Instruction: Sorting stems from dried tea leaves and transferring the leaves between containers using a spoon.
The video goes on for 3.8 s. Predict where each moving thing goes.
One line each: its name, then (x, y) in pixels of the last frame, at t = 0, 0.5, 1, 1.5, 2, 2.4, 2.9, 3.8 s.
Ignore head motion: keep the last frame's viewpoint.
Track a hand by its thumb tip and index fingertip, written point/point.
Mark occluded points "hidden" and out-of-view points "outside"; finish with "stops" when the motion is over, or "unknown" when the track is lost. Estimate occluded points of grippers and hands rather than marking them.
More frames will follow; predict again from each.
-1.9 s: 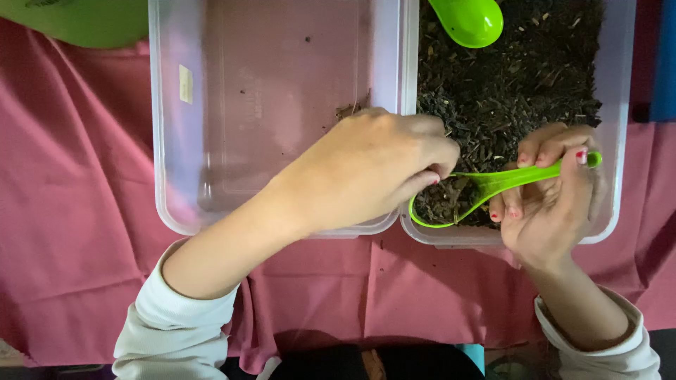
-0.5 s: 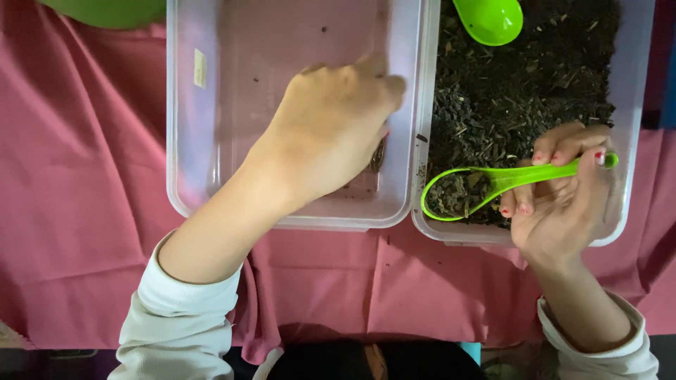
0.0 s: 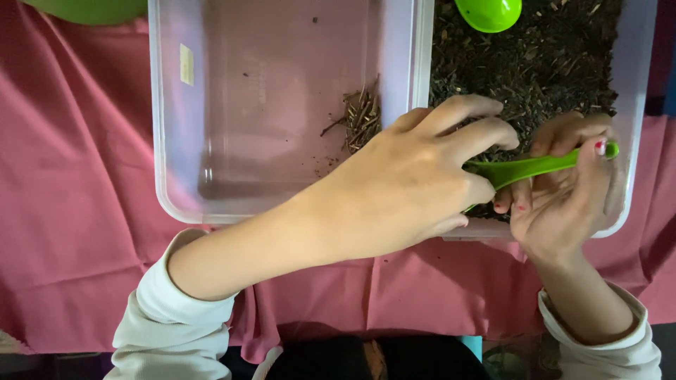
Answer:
green plastic spoon: (512, 171) (513, 169) (509, 171) (532, 165) (503, 172) stops
left hand: (459, 221)/(471, 202) (448, 196)/(463, 208) (448, 193)/(462, 203) (500, 207)/(509, 213) (389, 122)/(366, 111) (456, 176)/(468, 147) (456, 212)/(472, 208) (394, 121)/(404, 127)
right hand: (593, 139)/(557, 149) (593, 137)/(555, 149) (583, 140)/(550, 152) (575, 141)/(555, 155) (584, 140)/(547, 151) stops

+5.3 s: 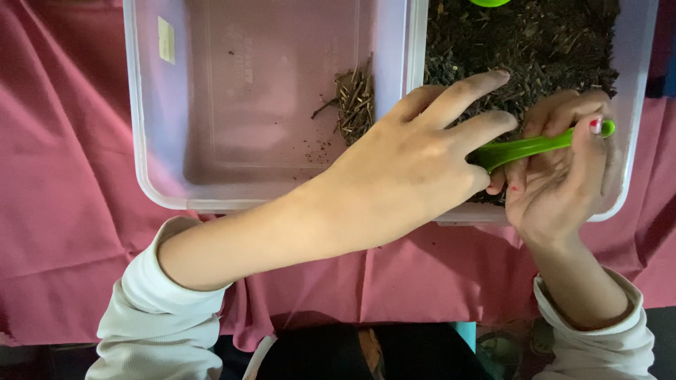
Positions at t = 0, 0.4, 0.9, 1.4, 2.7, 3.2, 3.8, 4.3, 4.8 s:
green plastic spoon: (509, 151) (511, 150) (551, 140) (502, 151) (566, 116) (519, 135) (591, 92) (518, 146) (508, 148)
left hand: (469, 178)/(461, 187) (471, 178)/(470, 183) (497, 183)/(494, 197) (451, 118)/(472, 127) (414, 134)/(448, 128) (399, 150)/(432, 108) (408, 171)/(437, 106) (408, 171)/(425, 111) (404, 170)/(439, 99)
right hand: (588, 117)/(551, 133) (589, 112)/(551, 132) (581, 118)/(560, 138) (586, 113)/(550, 126) (599, 188)/(588, 163) (544, 231)/(545, 176) outside/(660, 70) (570, 121)/(542, 125) (580, 138)/(540, 129)

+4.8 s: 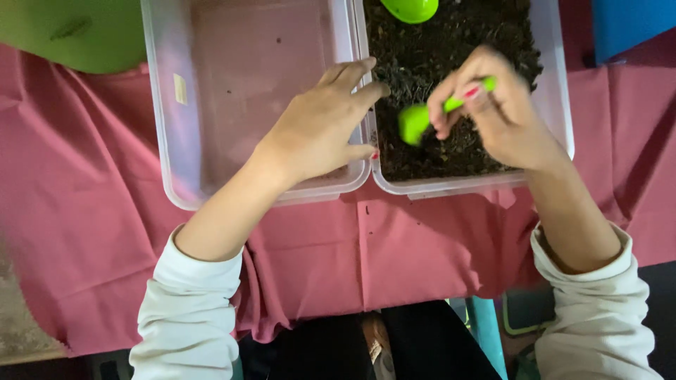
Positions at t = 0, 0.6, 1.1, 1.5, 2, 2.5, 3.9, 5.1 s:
green plastic spoon: (429, 113) (453, 95) (423, 110) (409, 128) (428, 124) (459, 108) (444, 129) (445, 123)
left hand: (370, 154)/(384, 93) (369, 155)/(379, 103) (367, 153)/(374, 103) (371, 153)/(374, 105) (374, 159)/(377, 106) (387, 96)/(400, 85) (416, 142)/(416, 120) (413, 117)/(413, 115)
right hand: (467, 92)/(453, 96) (517, 54)/(502, 73) (445, 127)/(428, 134) (425, 135)/(422, 141) (442, 99)/(435, 108) (513, 69)/(497, 84) (484, 86)/(469, 104) (485, 80)/(470, 98)

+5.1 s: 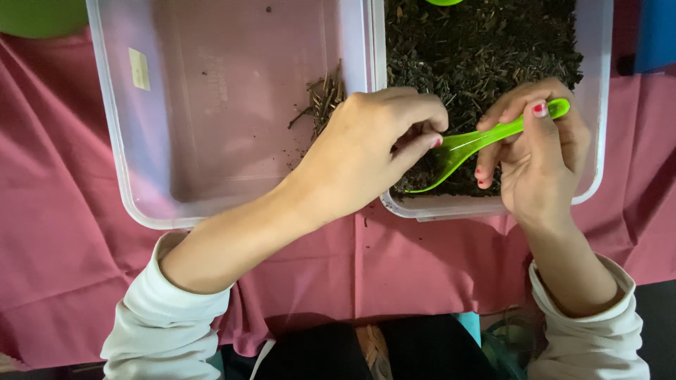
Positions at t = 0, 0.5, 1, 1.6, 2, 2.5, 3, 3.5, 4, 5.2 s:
green plastic spoon: (470, 142) (474, 139) (478, 131) (477, 115) (463, 97) (455, 106) stops
left hand: (436, 137)/(437, 136) (435, 126)/(438, 116) (320, 110)/(324, 97) (361, 142)/(353, 96) (375, 137)/(364, 103) (373, 138)/(365, 102) (377, 143)/(364, 100) (382, 140)/(369, 91) stops
right hand: (532, 101)/(507, 118) (537, 99)/(514, 116) (550, 97)/(526, 112) (468, 166)/(464, 159) (445, 165)/(443, 129) (389, 292)/(353, 267) (346, 243)/(341, 193) (390, 263)/(364, 244) (383, 243)/(360, 220) (420, 235)/(403, 220)

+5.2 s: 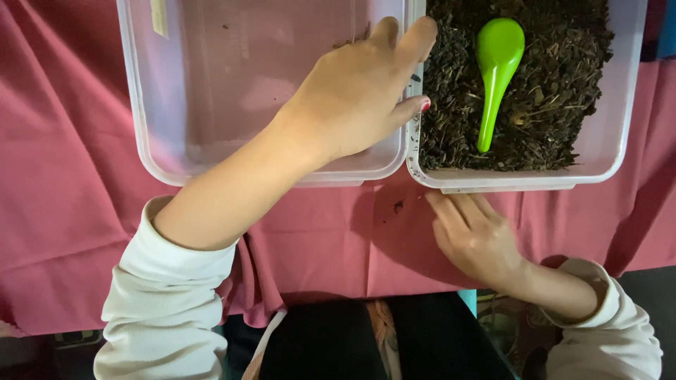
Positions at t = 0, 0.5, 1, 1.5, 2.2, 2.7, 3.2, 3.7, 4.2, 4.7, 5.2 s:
right hand: (447, 210)/(431, 194) (418, 218)/(403, 197) (407, 216)/(393, 203) (405, 227)/(385, 221) (477, 210)/(468, 202) (485, 141)/(484, 128) (416, 233)/(381, 226) (411, 236)/(398, 230) (420, 216)/(410, 223) (452, 239)/(447, 229) (500, 104)/(475, 112)

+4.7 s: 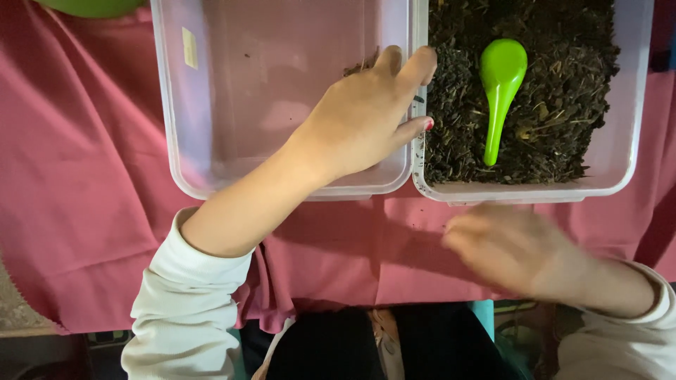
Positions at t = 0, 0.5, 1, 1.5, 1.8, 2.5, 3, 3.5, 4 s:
green plastic spoon: (501, 92) (501, 92) (507, 79) (523, 57) (513, 77) outside outside outside (622, 12)
left hand: (425, 125)/(417, 77) (427, 124)/(421, 75) (433, 114)/(429, 67) (431, 111)/(441, 62) (425, 118)/(438, 72) (423, 118)/(426, 77) (424, 117)/(430, 75) (423, 117)/(428, 74) (439, 98)/(430, 28)
right hand: (454, 247)/(450, 237) (498, 117)/(474, 125) (523, 134)/(487, 124) (524, 100)/(506, 84) (492, 117)/(495, 92) outside outside outside (624, 39)/(615, 37)

